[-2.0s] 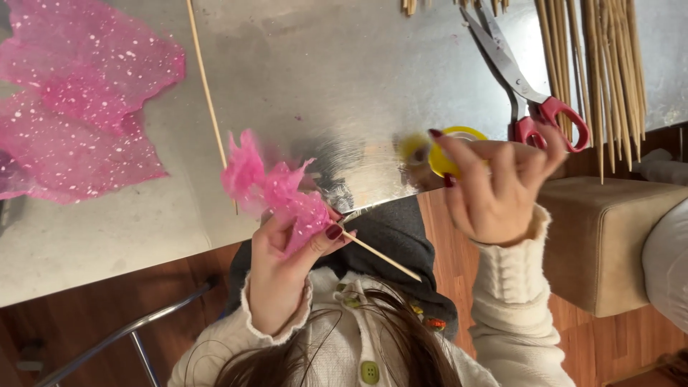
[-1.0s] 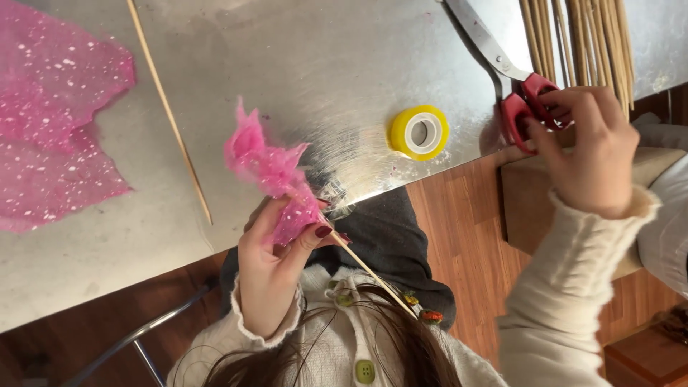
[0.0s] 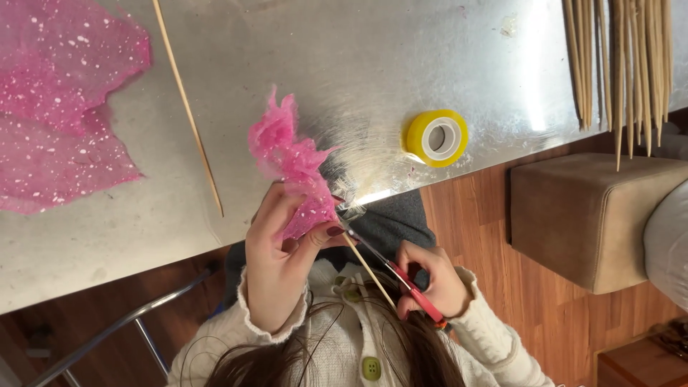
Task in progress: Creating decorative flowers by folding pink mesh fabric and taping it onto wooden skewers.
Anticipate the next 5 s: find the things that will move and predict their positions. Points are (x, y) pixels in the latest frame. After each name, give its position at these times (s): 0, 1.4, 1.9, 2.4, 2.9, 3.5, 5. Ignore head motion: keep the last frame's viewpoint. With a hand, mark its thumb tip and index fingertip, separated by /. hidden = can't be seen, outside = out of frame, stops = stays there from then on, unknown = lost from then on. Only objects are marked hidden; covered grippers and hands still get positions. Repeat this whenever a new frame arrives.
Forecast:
pink mesh flower on a wooden skewer: (299, 174) (292, 200) (330, 222) (320, 202) (330, 211) (344, 203) (288, 206)
red-handled scissors: (396, 272) (439, 277) (536, 124) (526, 90) (515, 99) stops
left hand: (338, 222)/(331, 205) (310, 255)/(303, 219) (309, 246)/(317, 265) (333, 261)/(337, 248) (335, 266)/(331, 252) (330, 260)/(341, 252) (290, 246)/(268, 199)
right hand: (398, 317)/(413, 280) (444, 299)/(445, 284) (537, 166)/(577, 154) (543, 128)/(557, 130) (334, 291)/(333, 262) (334, 292)/(331, 302) (309, 290)/(302, 295)

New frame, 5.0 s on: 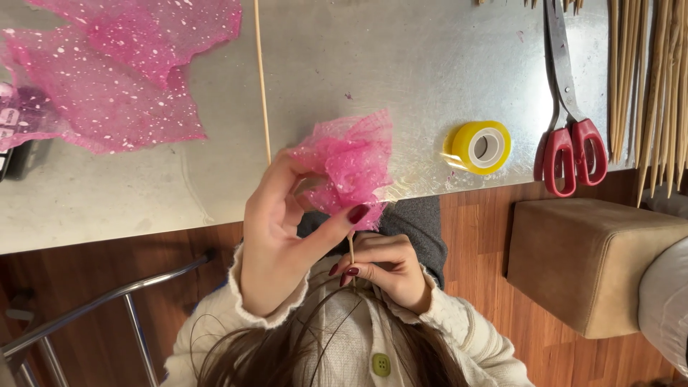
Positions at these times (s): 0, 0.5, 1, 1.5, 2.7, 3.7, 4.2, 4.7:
pink mesh flower on a wooden skewer: (348, 181) (350, 189) (338, 188) (326, 207) (324, 191) (329, 188) (322, 189) (317, 204)
left hand: (359, 211)/(344, 166) (347, 206)/(342, 173) (337, 208)/(323, 155) (323, 189)/(319, 169) (318, 196)/(304, 203) (312, 209)/(306, 204) (320, 207)/(319, 182) (300, 200)/(282, 207)
right hand: (349, 267)/(337, 273) (353, 263)/(347, 283) (350, 263)/(344, 280) (344, 265)/(337, 279) (348, 264)/(341, 276) (351, 259)/(343, 271) (349, 259)/(342, 272) (349, 264)/(340, 277)

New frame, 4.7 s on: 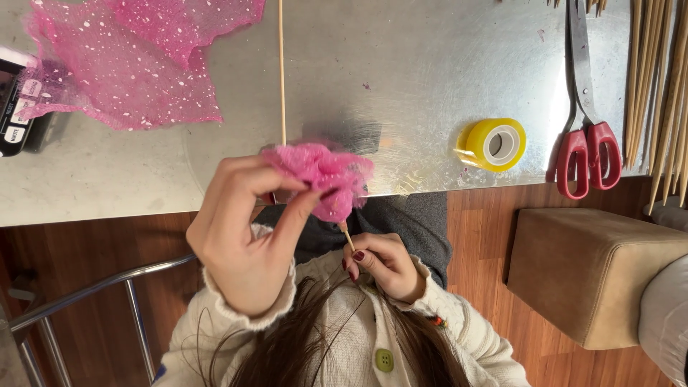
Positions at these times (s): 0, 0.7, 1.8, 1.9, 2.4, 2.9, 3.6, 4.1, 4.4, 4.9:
pink mesh flower on a wooden skewer: (330, 188) (338, 173) (372, 182) (374, 185) (363, 191) (334, 180) (346, 158) stops
left hand: (317, 178)/(299, 184) (310, 174)/(286, 166) (367, 220)/(364, 167) (369, 221)/(368, 188) (370, 217)/(363, 169) (354, 190)/(344, 177) (318, 154)/(306, 148) (333, 151)/(331, 152) (322, 155)/(313, 155) (318, 157)/(306, 132)
right hand: (357, 252)/(347, 266) (358, 247)/(348, 260) (368, 254)/(353, 259) (368, 253)/(353, 254) (363, 247)/(352, 253) (355, 250)/(343, 253) (362, 235)/(349, 242) (362, 238)/(351, 246) stops

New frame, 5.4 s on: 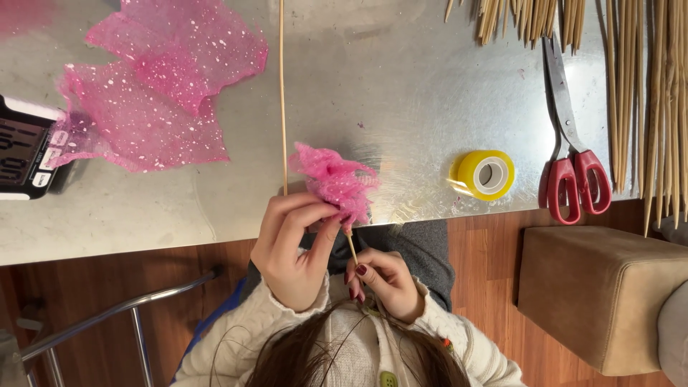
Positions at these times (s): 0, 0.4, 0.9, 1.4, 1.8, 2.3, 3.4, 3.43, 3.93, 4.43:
pink mesh flower on a wooden skewer: (341, 193) (334, 192) (340, 184) (344, 186) (353, 192) (352, 191) (350, 169) (343, 159) (329, 125) (309, 128)
bare wooden skewer: (282, 95) (282, 95) (282, 95) (282, 95) (282, 95) (282, 95) (287, 61) (285, 63) (276, 68) (276, 79)
left hand: (337, 208)/(335, 206) (349, 198)/(312, 209) (330, 196)/(320, 193) (360, 218)/(326, 206) (344, 217)/(342, 210) (359, 221)/(339, 196) (273, 208)/(250, 176) (263, 208)/(239, 178) (273, 199)/(256, 186) (135, 197)/(120, 180)
right hand: (359, 267)/(349, 278) (356, 271)/(346, 280) (360, 264)/(349, 276) (364, 260)/(352, 269) (365, 266)/(355, 280) (365, 267)/(356, 283) (366, 260)/(349, 272) (362, 256)/(345, 268) (332, 242)/(314, 268) (310, 311)/(290, 334)

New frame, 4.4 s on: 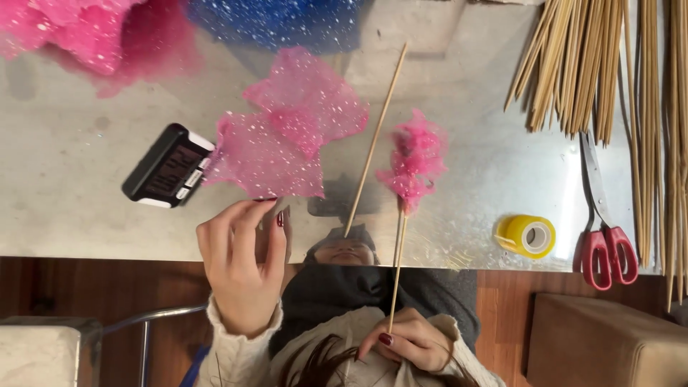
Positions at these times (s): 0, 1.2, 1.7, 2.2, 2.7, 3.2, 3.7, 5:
pink mesh flower on a wooden skewer: (410, 181) (433, 101) stops
bare wooden skewer: (375, 140) (375, 140) (375, 140) (369, 185) (581, 93) (585, 114) stops
pink speckled mesh piece: (306, 99) hidden (324, 74) (313, 127) (336, 125) (336, 125) (287, 93) (278, 99)
pink speckled mesh piece: (263, 161) hidden (284, 146) (242, 143) (339, 187) (368, 214) (366, 251) (358, 233)
right hand: (386, 333)/(360, 353) (374, 304)/(349, 320) (345, 288)/(355, 250) (395, 299)/(384, 283) (609, 179)/(597, 158) (361, 277)/(360, 242) (361, 280)/(368, 267) (389, 234)/(399, 239)

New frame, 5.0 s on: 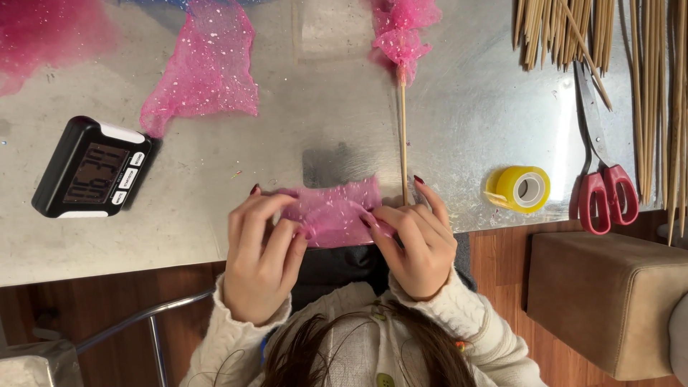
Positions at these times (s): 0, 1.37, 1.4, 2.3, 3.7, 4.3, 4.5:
left hand: (300, 223)/(293, 233) (328, 225)/(336, 204) (328, 224)/(335, 203) (350, 263)/(339, 236) (336, 247)/(327, 234) (322, 231)/(324, 226) (323, 215)/(320, 212)
right hand: (367, 214)/(378, 218) (393, 206)/(385, 196) (389, 207)/(382, 198) (355, 242)/(357, 228) (369, 233)/(368, 230) (382, 221)/(385, 221) (383, 212)/(390, 215)

